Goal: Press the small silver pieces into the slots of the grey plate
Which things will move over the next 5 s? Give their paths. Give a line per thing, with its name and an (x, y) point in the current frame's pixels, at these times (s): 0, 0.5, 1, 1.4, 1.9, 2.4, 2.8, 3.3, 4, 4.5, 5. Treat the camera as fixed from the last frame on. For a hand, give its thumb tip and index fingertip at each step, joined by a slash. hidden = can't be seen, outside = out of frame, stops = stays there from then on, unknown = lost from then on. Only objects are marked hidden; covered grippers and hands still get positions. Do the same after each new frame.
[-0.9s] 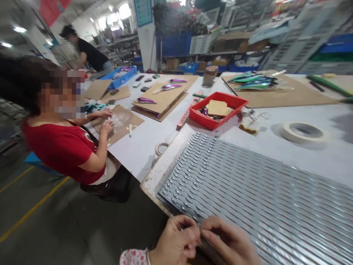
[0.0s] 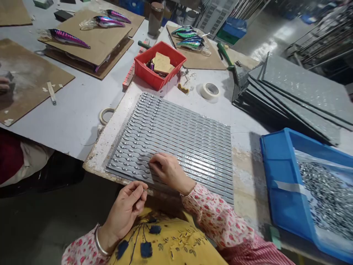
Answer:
handful of small silver pieces: hidden hidden hidden (137, 199) (139, 192) (140, 185) (138, 188) (141, 184) (139, 194) (140, 198) hidden
left hand: (144, 186)/(146, 188) (143, 183)/(142, 183) (144, 182)/(144, 182) (142, 182)/(146, 179) (142, 180)/(145, 177) (149, 182)/(149, 179) (149, 182)/(148, 181) (148, 179)/(149, 180) (143, 177)/(147, 173) (146, 180)/(148, 178) (146, 177)/(146, 176)
right hand: (151, 163)/(151, 165) (150, 163)/(151, 166) (149, 180)/(150, 182) (152, 158)/(151, 160) (152, 158)/(153, 161) (149, 182)/(149, 183) (152, 186)/(150, 186) (158, 178)/(154, 181) (155, 159)/(156, 161) (153, 153)/(157, 157) (152, 181)/(151, 178)

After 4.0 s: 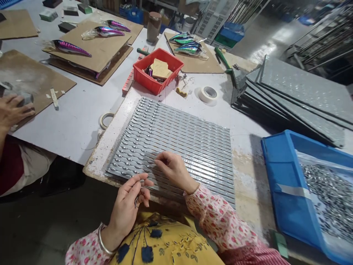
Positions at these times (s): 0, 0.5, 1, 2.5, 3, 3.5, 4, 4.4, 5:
handful of small silver pieces: (138, 199) (139, 203) hidden (140, 201) (139, 201) (140, 198) (142, 195) (142, 193) (143, 196)
small silver piece: hidden hidden hidden hidden hidden hidden (148, 174) (147, 172) (154, 147)
left hand: (141, 181)/(146, 177) (145, 185)/(147, 183) (145, 181)/(144, 180) (146, 182)/(149, 175) (144, 184)/(149, 180) (148, 186)/(148, 183) (147, 177)/(147, 176) (148, 175)/(147, 173) (149, 180)/(150, 177)
right hand: (154, 163)/(155, 165) (152, 157)/(156, 161) (150, 185)/(149, 182) (156, 154)/(158, 155) (154, 150)/(155, 151) (153, 148)/(155, 150) (151, 175)/(151, 175) (148, 177)/(146, 173) (154, 146)/(155, 148)

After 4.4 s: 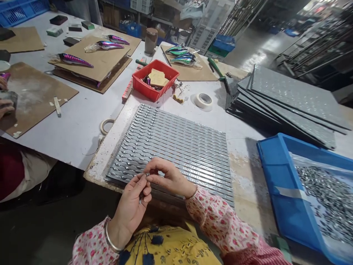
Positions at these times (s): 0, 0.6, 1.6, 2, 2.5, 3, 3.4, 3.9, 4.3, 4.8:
handful of small silver pieces: (142, 196) (142, 199) (144, 193) (145, 195) (143, 198) (139, 190) (136, 182) (142, 196) stops
small silver piece: (147, 175) (153, 151) hidden hidden hidden hidden hidden hidden hidden hidden
small silver piece: hidden hidden (151, 172) (155, 147) hidden hidden hidden hidden hidden hidden
right hand: (148, 180)/(146, 176) (154, 150)/(154, 152) (155, 167)/(155, 168) (155, 146)/(155, 147) (154, 151)/(155, 152) (150, 178)/(153, 177) (148, 171)/(149, 172) (157, 142)/(157, 143) (155, 142)/(155, 143) (151, 174)/(153, 175)

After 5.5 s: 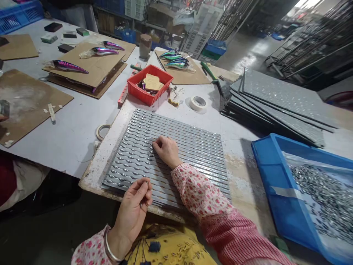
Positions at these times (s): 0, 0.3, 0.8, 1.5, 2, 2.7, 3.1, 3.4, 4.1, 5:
left hand: (147, 184)/(147, 180) (145, 182)/(142, 181) (143, 182)/(145, 173) (144, 185)/(146, 182) (143, 186)/(146, 183) (143, 186)/(146, 180) (143, 186)/(145, 180) (144, 185)/(147, 179) (137, 175)/(149, 167) (140, 181)/(144, 177)
right hand: (154, 143)/(156, 146) (154, 147)/(155, 149) (155, 142)/(156, 146) (154, 140)/(158, 143) (148, 145)/(148, 145) (152, 145)/(152, 145) (154, 143)/(154, 144) (153, 144)/(154, 145) (147, 183)/(145, 184) (155, 137)/(154, 138)

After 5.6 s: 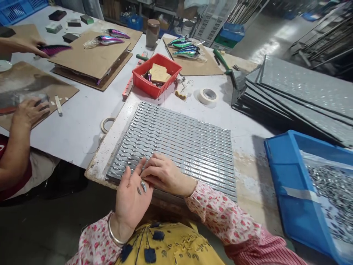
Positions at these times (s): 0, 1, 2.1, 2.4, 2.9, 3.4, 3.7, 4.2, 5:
left hand: (131, 165)/(144, 156) (138, 171)/(144, 164) (133, 171)/(141, 165) (133, 172)/(141, 165) (135, 171)/(142, 165) (136, 170)/(142, 165) (137, 170)/(142, 165) (128, 166)/(139, 159) (142, 173)/(143, 162)
right hand: (142, 180)/(142, 178) (158, 128)/(157, 128) (156, 129)/(160, 130) (155, 130)/(161, 132) (156, 130)/(161, 132) (156, 131)/(160, 132) (156, 131)/(159, 132) (156, 131)/(159, 133) (161, 124)/(162, 126)

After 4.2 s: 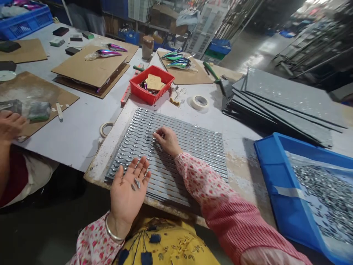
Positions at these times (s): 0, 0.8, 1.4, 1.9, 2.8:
small silver piece: hidden (142, 170) (141, 168) (140, 167) (154, 127)
left hand: (125, 169)/(135, 163) (138, 176)/(139, 166) (139, 171)/(138, 170) (140, 167)/(142, 169) (130, 166)/(136, 164)
right hand: (151, 137)/(154, 138) (156, 131)/(156, 132) (152, 133)/(152, 134) (141, 167)/(143, 167) (154, 128)/(156, 129)

